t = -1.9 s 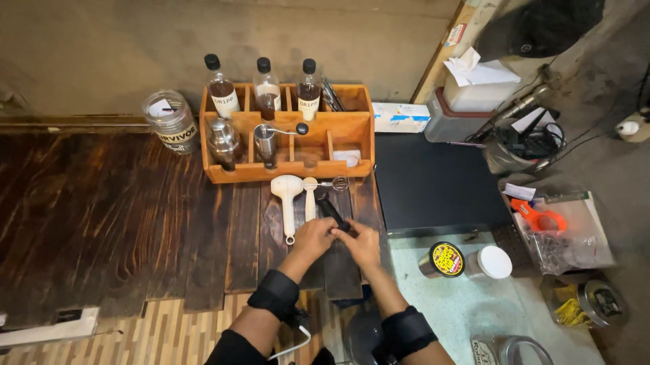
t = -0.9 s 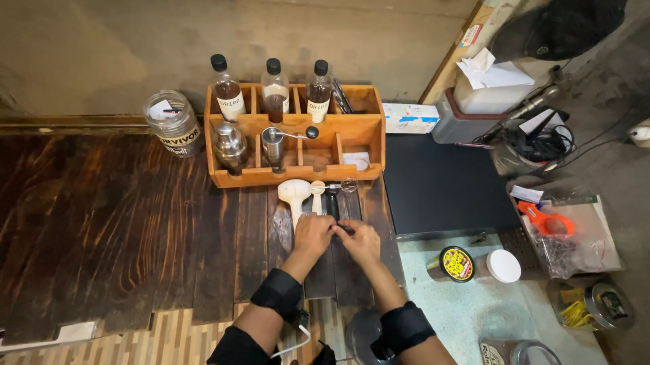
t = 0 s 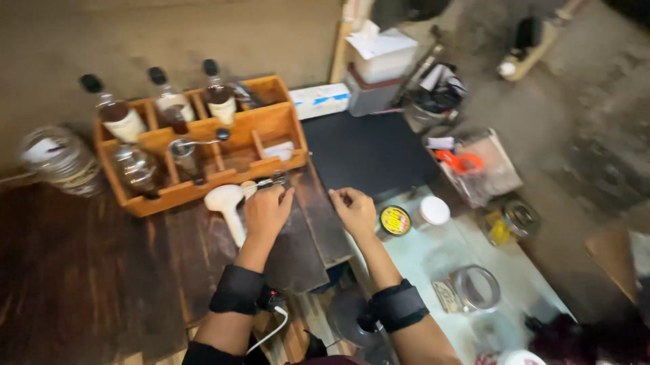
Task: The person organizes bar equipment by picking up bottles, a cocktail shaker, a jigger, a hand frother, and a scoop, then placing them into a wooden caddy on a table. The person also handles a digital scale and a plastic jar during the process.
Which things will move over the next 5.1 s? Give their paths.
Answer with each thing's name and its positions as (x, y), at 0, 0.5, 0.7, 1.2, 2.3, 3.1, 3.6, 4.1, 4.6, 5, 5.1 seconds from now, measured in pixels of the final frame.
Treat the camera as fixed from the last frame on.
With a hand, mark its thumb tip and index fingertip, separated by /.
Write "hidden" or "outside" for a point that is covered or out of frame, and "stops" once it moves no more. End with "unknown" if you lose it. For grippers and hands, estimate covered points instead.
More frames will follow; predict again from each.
left hand: (293, 191)/(283, 198) (369, 215)/(353, 219) (395, 236)/(379, 239) (440, 315)/(422, 310) outside outside outside outside outside outside outside
right hand: (332, 192)/(337, 196) (419, 233)/(421, 236) (463, 273)/(464, 278) outside outside outside outside outside outside outside outside

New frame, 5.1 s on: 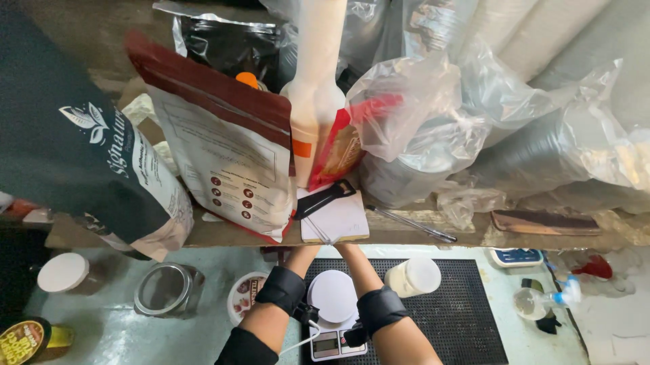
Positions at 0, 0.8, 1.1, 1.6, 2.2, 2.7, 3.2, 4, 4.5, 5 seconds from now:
dark bottle with pink cap: hidden (335, 248) (326, 275) outside outside outside hidden hidden hidden hidden
left hand: (330, 220)/(321, 201) (335, 230)/(333, 225) (321, 261)/(323, 245) outside outside unknown
right hand: (321, 218)/(331, 199) (340, 233)/(339, 224) (327, 261)/(330, 242) outside/(182, 361) outside unknown

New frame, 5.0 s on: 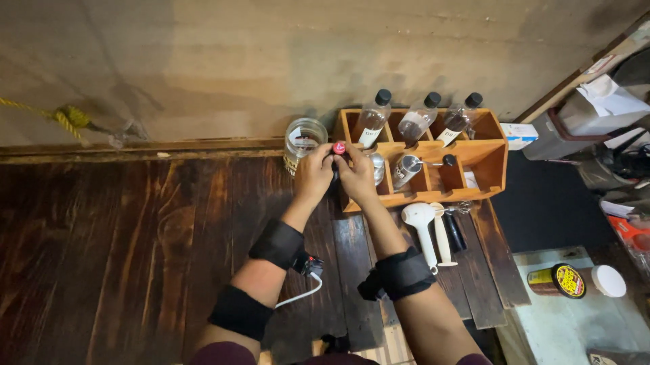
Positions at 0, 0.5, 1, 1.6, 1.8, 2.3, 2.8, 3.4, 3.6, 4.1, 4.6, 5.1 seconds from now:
left hand: (332, 157)/(334, 145) (332, 155)/(330, 144) (331, 155)/(326, 146) (409, 189)/(397, 188) (469, 231)/(455, 226) outside outside outside outside outside outside outside
right hand: (336, 158)/(338, 145) (337, 155)/(342, 137) (347, 149)/(355, 137) (427, 200)/(425, 207) (493, 256)/(490, 256) outside outside outside outside outside outside outside

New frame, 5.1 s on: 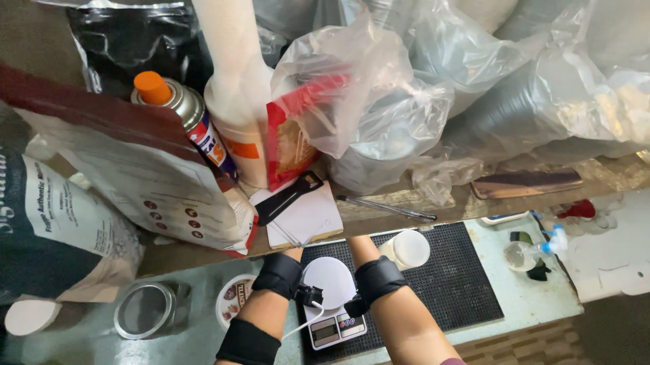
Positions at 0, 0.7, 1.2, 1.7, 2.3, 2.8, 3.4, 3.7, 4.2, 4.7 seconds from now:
dark bottle with pink cap: hidden (326, 258) outside outside outside outside hidden hidden hidden hidden
left hand: (324, 205)/(321, 185) (327, 237)/(327, 223) (320, 346)/(320, 319) outside outside unknown
right hand: (322, 205)/(324, 184) (331, 236)/(328, 225) (321, 337)/(324, 302) outside outside unknown

